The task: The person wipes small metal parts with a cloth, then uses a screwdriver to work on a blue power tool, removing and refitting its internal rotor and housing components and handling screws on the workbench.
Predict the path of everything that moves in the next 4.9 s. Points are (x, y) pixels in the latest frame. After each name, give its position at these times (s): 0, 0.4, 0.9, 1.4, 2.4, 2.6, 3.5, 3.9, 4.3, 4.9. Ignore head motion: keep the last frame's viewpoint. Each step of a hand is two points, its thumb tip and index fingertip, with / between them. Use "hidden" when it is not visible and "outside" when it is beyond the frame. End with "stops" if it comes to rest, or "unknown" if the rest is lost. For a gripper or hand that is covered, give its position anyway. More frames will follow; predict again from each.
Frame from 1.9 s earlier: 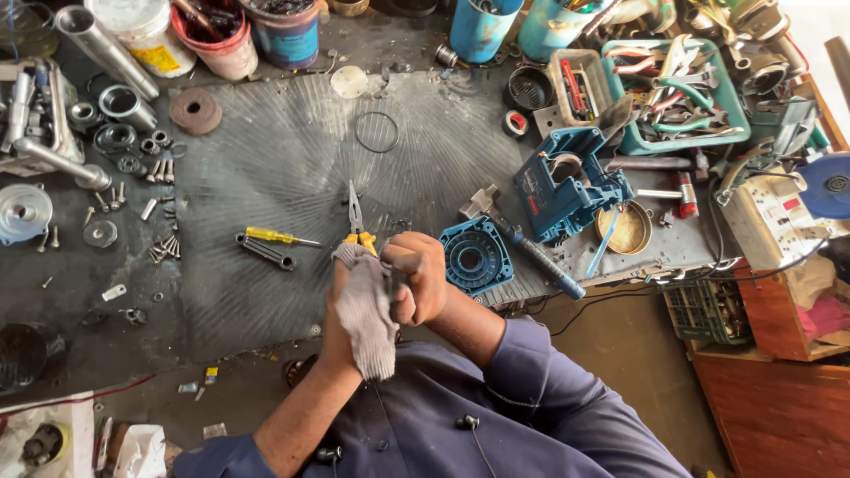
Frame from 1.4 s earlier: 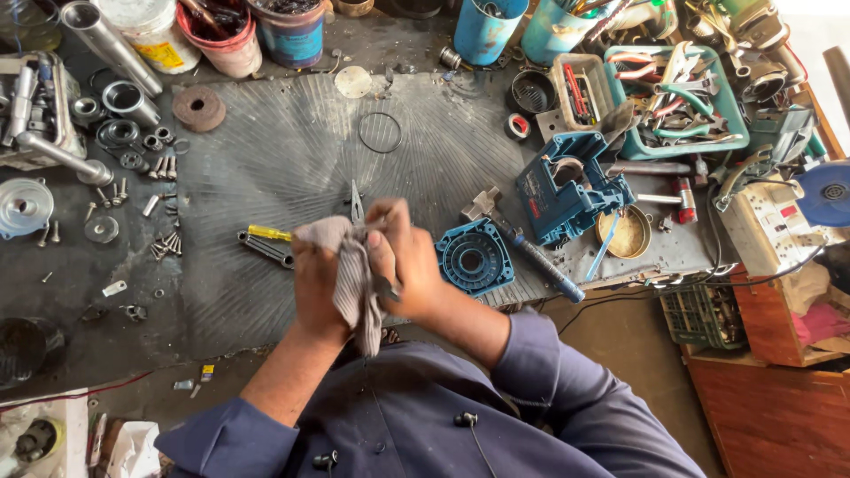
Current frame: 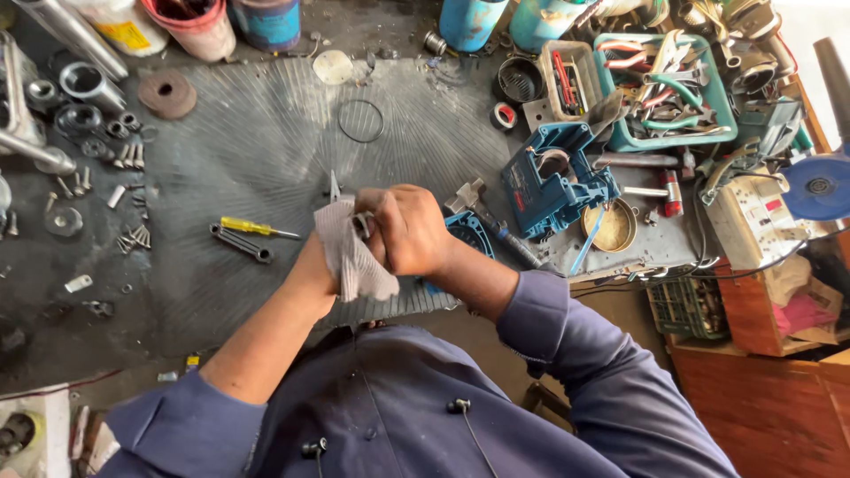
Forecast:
grey ribbed cloth: (351, 255) (351, 234) (343, 259) (386, 296) outside outside outside outside (837, 366) (563, 442)
short hollow metal piston: (363, 226) (369, 235) (376, 245) hidden hidden hidden outside outside outside (595, 464)
left hand: (388, 230)/(385, 219) (371, 245)/(377, 206) (355, 270)/(343, 254) (389, 314)/(398, 274) outside outside outside outside outside/(845, 339) outside/(569, 457)
right hand: (370, 221)/(364, 203) (377, 197)/(347, 205) (410, 249)/(381, 240) (395, 326)/(396, 294) outside outside outside outside outside/(814, 379) (594, 422)/(594, 446)

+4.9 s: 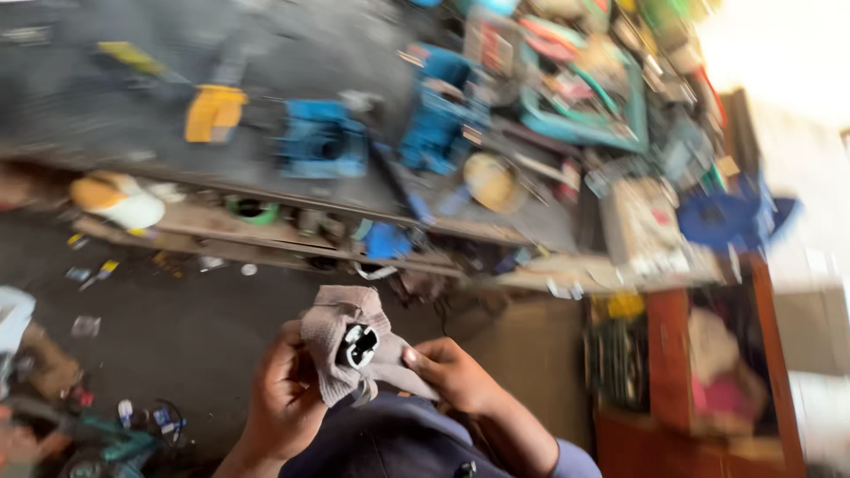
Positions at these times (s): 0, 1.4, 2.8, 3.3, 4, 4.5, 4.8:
grey ribbed cloth: (356, 343) (30, 79) (41, 86) (26, 82) (129, 90) (134, 109) (147, 114)
short hollow metal piston: (359, 345) (1, 59) outside (13, 56) (112, 88) (102, 75) (95, 66)
left hand: (347, 371)/(335, 331) outside outside (4, 83)/outside (89, 104)/(85, 65) (116, 110)/(139, 83) (128, 126)/(130, 86)
right hand: (411, 354)/(406, 383) (157, 78)/(163, 82) (115, 120)/(109, 99) (110, 161)/(110, 170) (208, 106)/(228, 114) (110, 163)/(163, 142) (118, 146)/(179, 158)

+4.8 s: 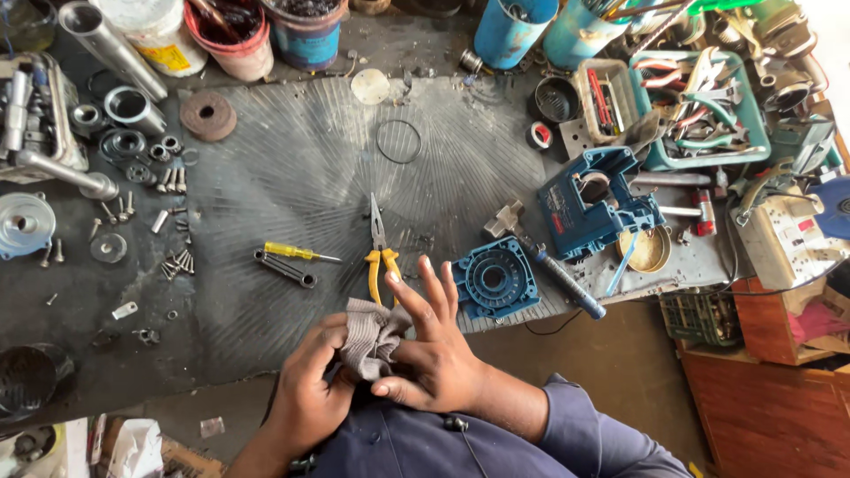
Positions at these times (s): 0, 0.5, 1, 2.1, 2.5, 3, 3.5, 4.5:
grey ribbed cloth: (372, 339) (344, 312) (381, 328) (374, 330) (392, 305) (389, 317) (391, 315) (391, 308)
short hollow metal piston: (326, 323) (328, 324) (356, 337) (394, 339) (408, 313) hidden hidden hidden
dark round metal part: hidden hidden hidden hidden hidden (291, 301) outside (2, 148)
left hand: (361, 360)/(361, 328) (325, 342)/(300, 315) (340, 346)/(338, 306) (344, 327)/(341, 326) (325, 328)/(312, 284) (310, 316)/(304, 289) (22, 194)/outside (30, 165)/outside
right hand: (376, 393)/(401, 360) (451, 350)/(425, 281) (429, 317)/(443, 305) (382, 336)/(371, 326) (425, 310)/(415, 302) (424, 314)/(409, 301) (417, 311)/(410, 304) (408, 306)/(407, 296)

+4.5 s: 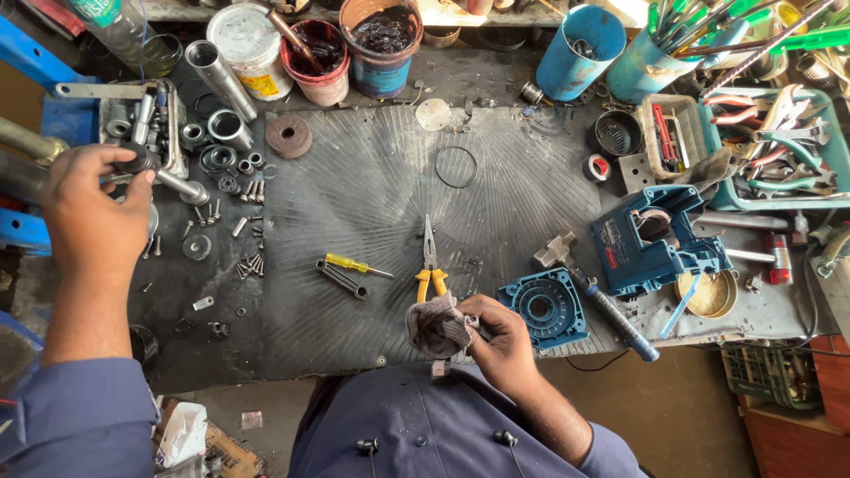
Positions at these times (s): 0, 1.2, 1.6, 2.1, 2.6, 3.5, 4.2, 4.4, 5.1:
grey ribbed cloth: (437, 327) (422, 313) (402, 302) (409, 327) (411, 324) (400, 323) (405, 317) (409, 303) (413, 303)
short hollow metal piston: hidden (457, 322) (430, 350) (441, 352) (431, 356) (422, 353) (434, 339) stops
small yellow screwdriver: (355, 266) (355, 266) (355, 266) (365, 268) (372, 306) (358, 321) (352, 316) (359, 350) (377, 365)
left hand: (150, 173)/(128, 157) (391, 332)/(384, 322) (397, 328)/(389, 318) (369, 279)/(372, 263) (359, 313)/(374, 304) (348, 335)/(373, 321) (380, 325)/(376, 300) (399, 341)/(395, 327) (410, 358)/(410, 337)
right hand: (454, 326)/(453, 317) (453, 347)/(463, 300) (428, 375)/(425, 331) (421, 371)/(418, 337) (414, 369)/(414, 328) (411, 367)/(402, 325) (419, 362)/(417, 310) (419, 362)/(416, 311) (422, 366)/(419, 324)

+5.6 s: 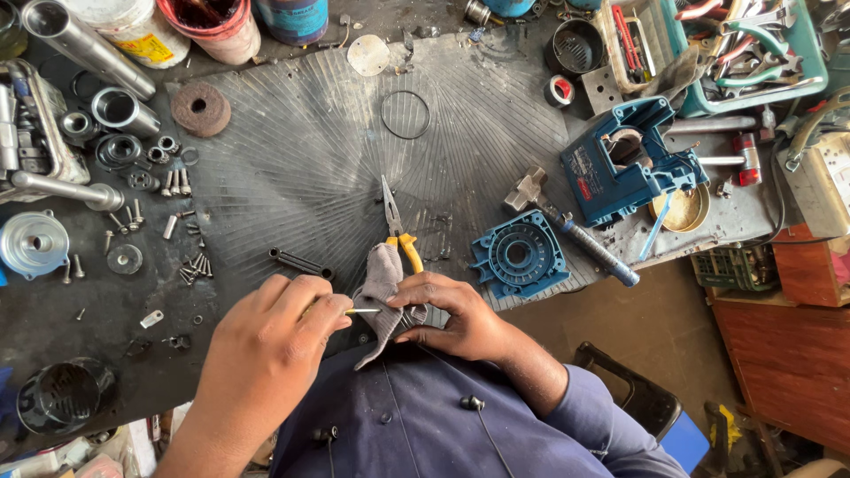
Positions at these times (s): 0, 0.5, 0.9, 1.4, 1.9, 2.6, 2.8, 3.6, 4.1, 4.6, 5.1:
grey ribbed cloth: (380, 295) (378, 295) (380, 281) (364, 296) (372, 293) (360, 289) (360, 291) (373, 289) (383, 287) (381, 300) (380, 291)
short hollow metal piston: (418, 315) (413, 323) (408, 325) (395, 317) (403, 304) (416, 301) (415, 302) (398, 306) (409, 298) stops
small yellow screwdriver: (339, 312) (350, 322) (330, 302) (304, 278) (331, 294) (276, 272) (281, 275) (315, 286) (351, 326) (346, 312) (346, 318)
left hand: (349, 326)/(340, 303) (354, 340)/(352, 318) (361, 332)/(368, 321) (332, 303)/(326, 262) (354, 293)/(361, 291) (297, 272)/(304, 275) (302, 275)/(308, 282) (321, 290)/(330, 288) (385, 319)/(354, 312) (354, 315)/(345, 297) (349, 324)/(352, 306)
right hand: (401, 345)/(391, 303) (400, 353)/(382, 310) (397, 348)/(382, 298) (399, 337)/(391, 272) (422, 297)/(398, 281) (442, 293)/(412, 276) (441, 296)/(411, 277) (419, 306)/(408, 289) (416, 298)/(398, 277) (424, 297)/(394, 289) (415, 293)/(393, 282)

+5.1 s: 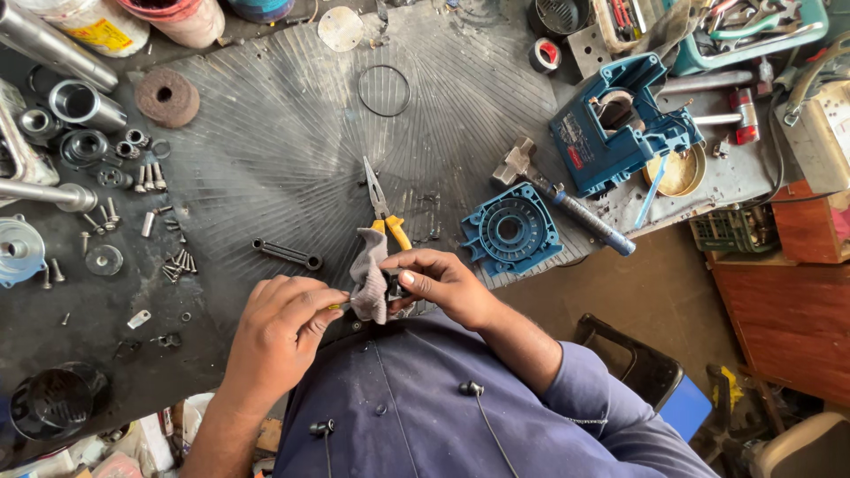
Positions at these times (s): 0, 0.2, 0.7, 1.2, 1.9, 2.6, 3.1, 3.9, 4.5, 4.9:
grey ribbed cloth: (369, 276) (369, 277) (365, 276) (345, 284) (349, 275) (340, 276) (342, 264) (362, 274) (369, 263) (361, 232)
short hollow metal piston: (396, 285) (393, 289) (390, 288) (387, 290) (382, 296) (357, 298) (358, 307) (396, 291) (400, 265) (384, 282)
small yellow screwdriver: (332, 307) (321, 305) (311, 313) (302, 321) (261, 299) (212, 273) (258, 280) (316, 288) (281, 217) (281, 217)
left hand: (338, 313)/(340, 294) (342, 314)/(353, 298) (332, 300)/(345, 284) (341, 302)/(341, 298) (337, 336)/(356, 298) (286, 302)/(293, 286) (327, 306)/(317, 301) (361, 309)/(352, 277) (350, 269)/(341, 231) (390, 304)/(391, 260)
right hand: (405, 276)/(382, 266) (393, 283)/(374, 274) (391, 286)/(372, 272) (404, 288)/(389, 268) (384, 308)/(380, 284) (367, 300)/(361, 280) (364, 301)/(358, 286) (408, 285)/(390, 268) (417, 258)/(405, 251) (405, 285)/(403, 252)

